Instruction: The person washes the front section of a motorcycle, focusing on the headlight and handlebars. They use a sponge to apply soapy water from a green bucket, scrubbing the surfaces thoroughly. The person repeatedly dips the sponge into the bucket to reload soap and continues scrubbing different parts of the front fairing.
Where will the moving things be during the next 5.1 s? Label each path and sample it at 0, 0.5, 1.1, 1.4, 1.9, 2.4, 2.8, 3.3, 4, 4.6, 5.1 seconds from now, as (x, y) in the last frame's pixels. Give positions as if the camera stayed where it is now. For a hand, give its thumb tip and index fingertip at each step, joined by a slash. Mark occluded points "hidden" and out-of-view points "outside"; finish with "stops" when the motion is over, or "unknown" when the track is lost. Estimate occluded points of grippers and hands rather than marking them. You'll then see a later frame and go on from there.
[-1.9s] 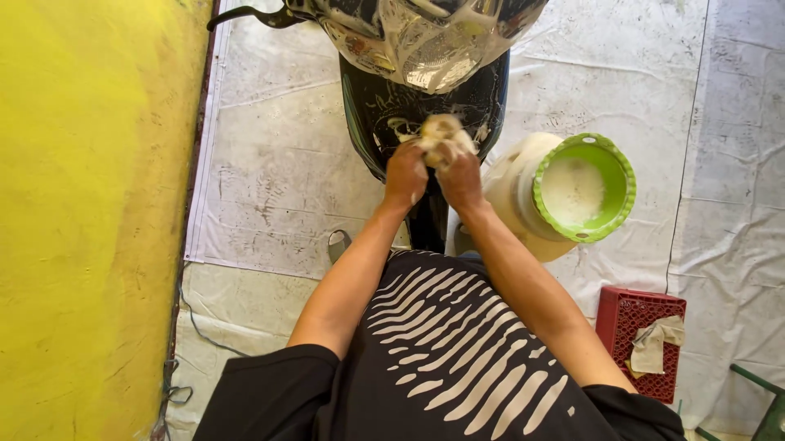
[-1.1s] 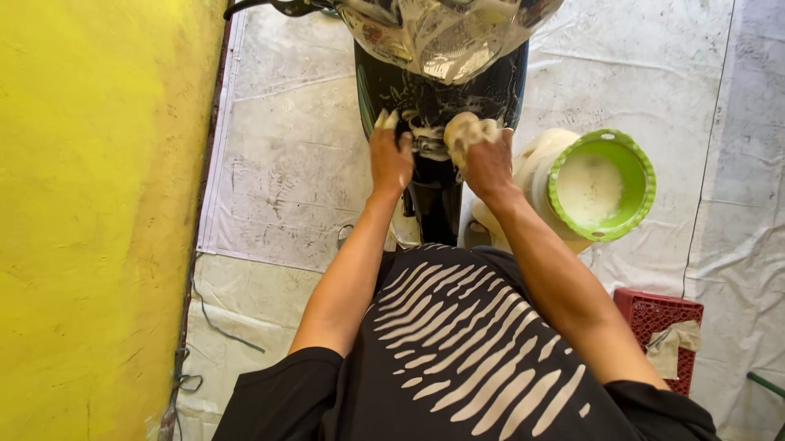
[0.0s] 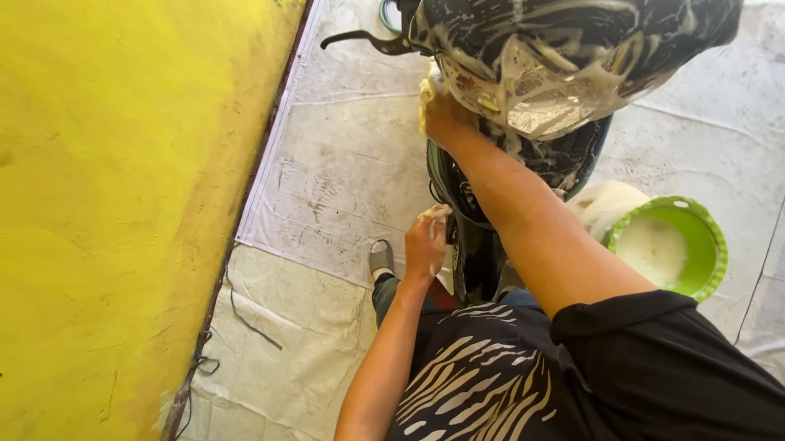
soapy yellow sponge: (429, 100) (444, 160) (679, 255) (683, 270) (646, 272) (741, 294) (742, 288) (745, 313) (588, 206) (505, 196) (515, 203)
left hand: (443, 220)/(448, 212) (420, 206)/(428, 199) (585, 236)/(597, 232) (655, 288)/(667, 283) (666, 274)/(671, 270) (766, 281)/(724, 271) (761, 276)/(727, 273) (743, 295)/(727, 265) (545, 197)/(538, 179) (497, 193)/(487, 166) (520, 215)/(524, 205)
right hand: (428, 101)/(425, 85) (441, 184)/(430, 173) (674, 256)/(679, 259) (668, 274)/(676, 279) (625, 290)/(627, 287) (725, 286)/(733, 278) (728, 278)/(732, 272) (765, 328)/(755, 314) (622, 225)/(645, 210) (513, 220)/(528, 198) (526, 211)/(528, 200)

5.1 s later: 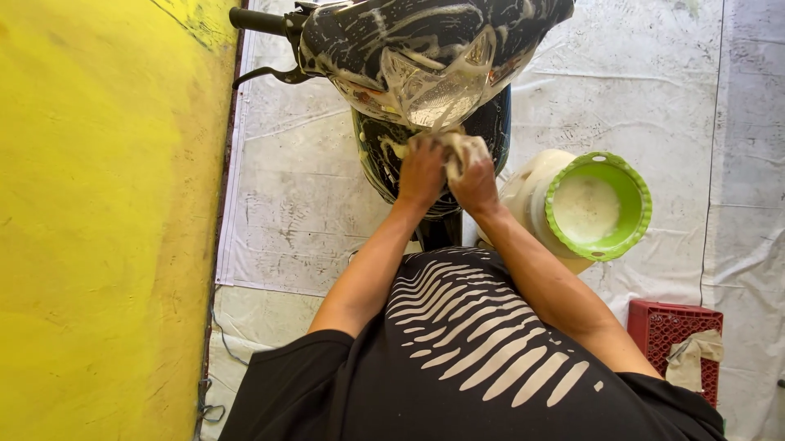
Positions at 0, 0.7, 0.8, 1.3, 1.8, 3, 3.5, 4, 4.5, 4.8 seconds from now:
soapy yellow sponge: (439, 149) (386, 140) (386, 147) (375, 123) (404, 145) (377, 176) (355, 100) (389, 183) (398, 161) (354, 155)
left hand: (447, 159)/(447, 149) (382, 143)/(381, 124) (385, 161)/(382, 140) (370, 117)/(370, 96) (408, 149)/(404, 131) (382, 177)/(369, 168) (363, 94)/(355, 81) (386, 183)/(373, 174) (399, 166)/(389, 152) (356, 159)/(347, 149)
right hand: (451, 155)/(449, 143) (415, 179)/(418, 169) (417, 170)/(420, 152) (404, 171)/(417, 157) (442, 166)/(433, 150) (428, 181)/(429, 156) (441, 187)/(432, 162) (448, 173)/(441, 158) (456, 156)/(460, 154) (455, 158)/(459, 155)

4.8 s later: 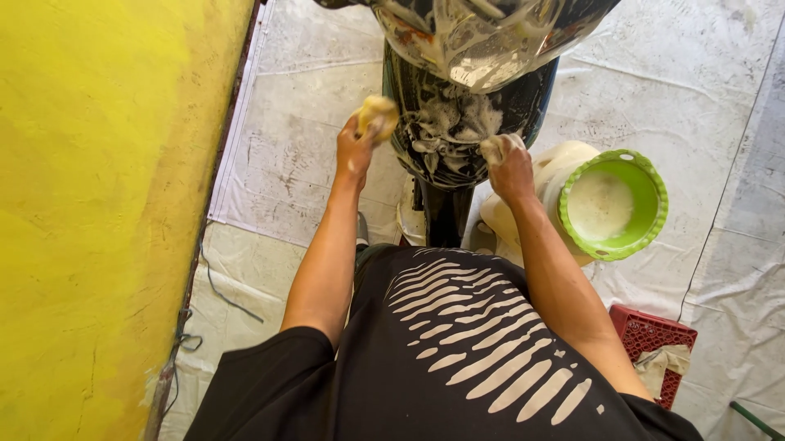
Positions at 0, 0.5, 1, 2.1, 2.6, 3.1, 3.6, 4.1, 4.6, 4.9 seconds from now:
soapy yellow sponge: (377, 119) (408, 133) (402, 103) (459, 133) (442, 139) (421, 87) (405, 42) (441, 156) (410, 104) (465, 147)
left hand: (378, 124)/(370, 111) (407, 139)/(396, 129) (412, 114)/(404, 98) (461, 141)/(456, 128) (432, 129)/(439, 125) (380, 131)/(385, 125) (333, 142)/(337, 134) (350, 141)/(351, 134) (384, 121)/(383, 114) (405, 126)/(400, 116)
right hand: (484, 144)/(488, 142) (484, 145)/(489, 142) (491, 147)/(497, 145) (490, 147)/(494, 143) (428, 148)/(446, 111) (408, 104)/(402, 101) (407, 67)/(406, 55) (432, 171)/(421, 156) (393, 125)/(396, 132) (462, 160)/(452, 157)

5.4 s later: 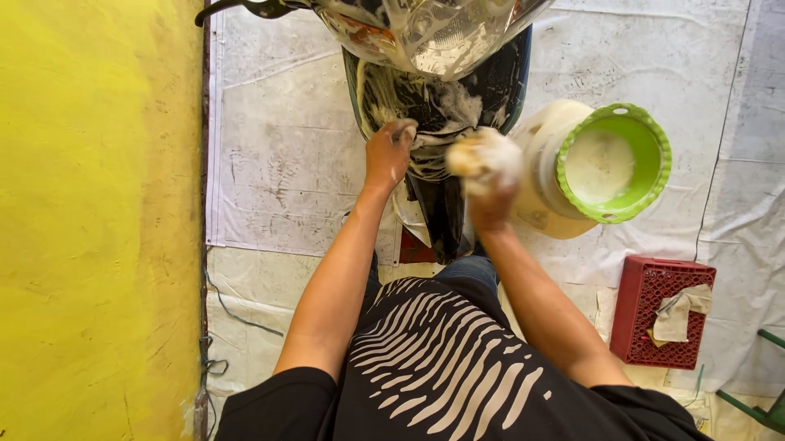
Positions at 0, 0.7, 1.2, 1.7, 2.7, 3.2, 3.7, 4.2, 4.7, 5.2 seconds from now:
soapy yellow sponge: (480, 157) (426, 109) (449, 102) (470, 87) (516, 53) (474, 117) (459, 114) (387, 109) (465, 107) (501, 87)
left hand: (409, 128)/(413, 120) (405, 107)/(400, 78) (432, 152)/(423, 126) (432, 153)/(424, 110) (413, 149)/(421, 115) (385, 142)/(389, 136) (372, 127)/(380, 127) (377, 118)/(362, 101) (403, 105)/(382, 82) (452, 90)/(434, 76)
right hand: (467, 155)/(473, 147) (408, 119)/(411, 99) (429, 108)/(449, 91) (525, 24)/(525, 27) (510, 47)/(508, 45) (461, 125)/(464, 118) (443, 115)/(452, 106) (379, 139)/(387, 113) (458, 109)/(458, 113) (487, 82)/(487, 71)

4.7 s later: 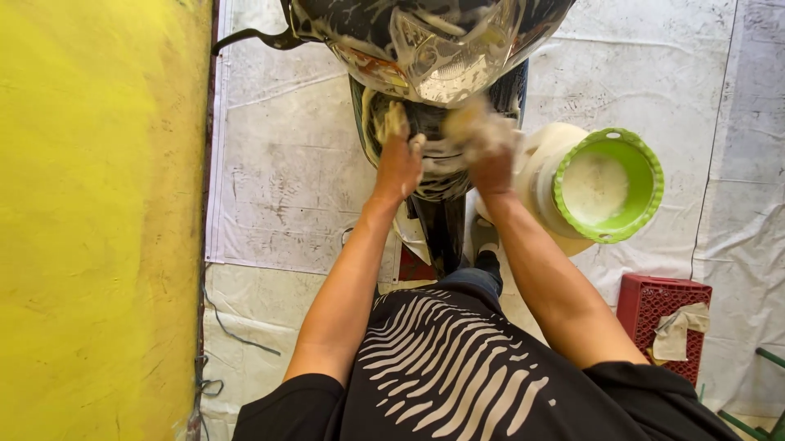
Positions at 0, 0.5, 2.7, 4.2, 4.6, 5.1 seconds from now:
soapy yellow sponge: (476, 126) (513, 108) (498, 195) (509, 120) (496, 127) (480, 135)
left hand: (421, 123)/(400, 101) (465, 110)/(447, 96) (441, 127)/(431, 127) (443, 156)/(426, 129) (443, 171)/(430, 139) (448, 161)/(441, 130)
right hand: (469, 128)/(469, 132) (499, 103)/(499, 93) (508, 179)/(501, 177) (492, 138)/(491, 121) (498, 44)/(505, 22) (471, 158)/(459, 147)

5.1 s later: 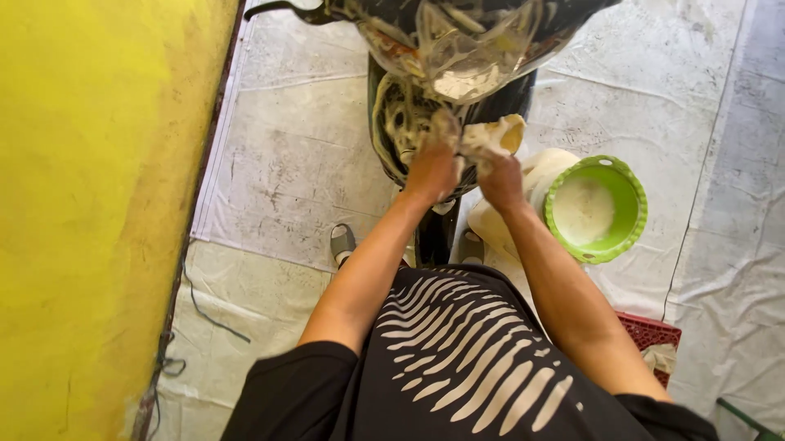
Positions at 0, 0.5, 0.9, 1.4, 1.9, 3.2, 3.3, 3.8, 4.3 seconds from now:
soapy yellow sponge: (493, 137) (438, 134) (366, 122) (398, 107) hidden (409, 175) (412, 175) (419, 186) (437, 132)
left hand: (462, 153)/(458, 124) (418, 146)/(416, 134) (357, 130)/(350, 122) (392, 112)/(367, 98) (422, 93)/(411, 56) (412, 180)/(394, 164) (415, 182)/(398, 165) (417, 181)/(406, 171) (412, 134)/(391, 120)
right hand: (481, 158)/(471, 146) (428, 178)/(421, 165) (401, 153)/(411, 141) (423, 150)/(434, 118) (430, 154)/(433, 119) (435, 181)/(432, 139) (445, 184)/(437, 141) (427, 195)/(431, 165) (451, 134)/(464, 115)

